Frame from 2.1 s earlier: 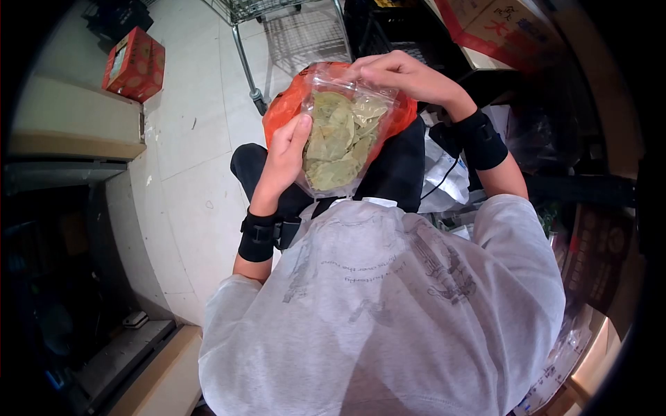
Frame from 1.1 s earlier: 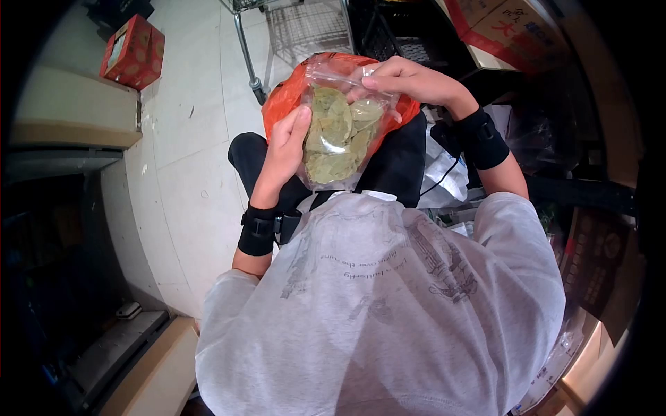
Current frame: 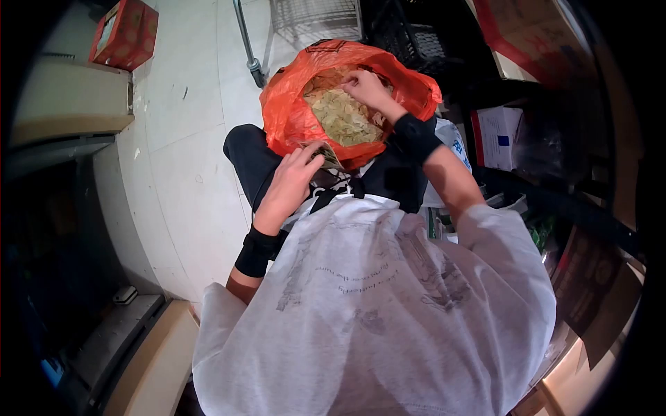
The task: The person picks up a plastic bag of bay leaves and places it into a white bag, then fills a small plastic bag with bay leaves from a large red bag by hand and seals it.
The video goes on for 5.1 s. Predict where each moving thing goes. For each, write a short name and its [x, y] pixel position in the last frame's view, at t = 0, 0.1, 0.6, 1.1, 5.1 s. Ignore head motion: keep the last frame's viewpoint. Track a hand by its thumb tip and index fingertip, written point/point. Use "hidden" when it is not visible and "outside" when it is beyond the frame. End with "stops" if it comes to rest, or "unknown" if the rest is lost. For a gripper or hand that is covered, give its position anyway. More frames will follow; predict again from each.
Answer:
small clear zip bag of bay leaves: [327, 164] [327, 164] [327, 158] [334, 145] [328, 146]
left hand: [304, 172]/[320, 158] [303, 173]/[315, 162] [304, 170]/[318, 155] [314, 151]/[325, 140] [317, 147]/[322, 139]
right hand: [339, 83]/[342, 80] [337, 87]/[344, 83] [339, 84]/[345, 85] [364, 83]/[369, 87] [380, 8]/[366, 25]

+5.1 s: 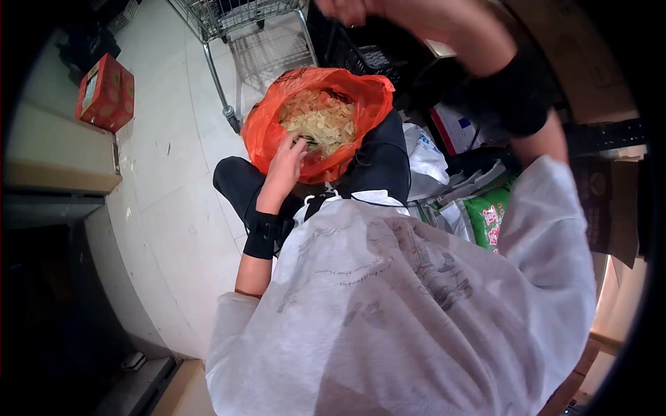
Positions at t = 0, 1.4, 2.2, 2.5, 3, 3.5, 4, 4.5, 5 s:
small clear zip bag of bay leaves: [310, 149] [302, 130] [302, 134] [303, 135] [305, 138] stops
left hand: [301, 152]/[304, 143] [287, 145]/[295, 133] [287, 148]/[295, 135] [292, 143]/[294, 136] [294, 148]/[297, 137] [292, 152]/[299, 137] [295, 147]/[297, 138] stops
right hand: [324, 10]/[318, 23] [315, 98]/[312, 96] [321, 107]/[324, 105] [324, 128]/[322, 112] [315, 120]/[322, 116] [311, 122]/[310, 106] [320, 127]/[316, 105] [312, 137]/[313, 122] [317, 124]/[321, 118]

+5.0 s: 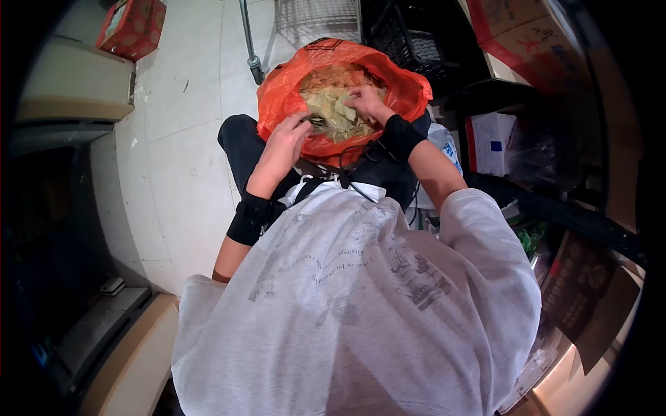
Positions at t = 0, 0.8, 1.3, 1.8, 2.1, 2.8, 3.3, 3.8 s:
small clear zip bag of bay leaves: [319, 127] [321, 121] [320, 128] [322, 131] [325, 129] [324, 125] [330, 124] [332, 140]
pinch of dried bay leaves: [344, 102] [343, 88] [325, 116] hidden hidden hidden hidden hidden
left hand: [305, 131]/[308, 126] [310, 128]/[311, 123] [312, 129]/[312, 123] [314, 130]/[320, 119] [313, 129]/[317, 119] [311, 120]/[310, 115] [300, 78]/[303, 73] [304, 82]/[304, 76]
right hand: [340, 101]/[346, 96] [342, 87]/[349, 84] [322, 119]/[319, 108] [316, 118]/[320, 116] [320, 117]/[316, 110] [336, 130]/[334, 119] [347, 73]/[340, 67] [353, 95]/[337, 87]

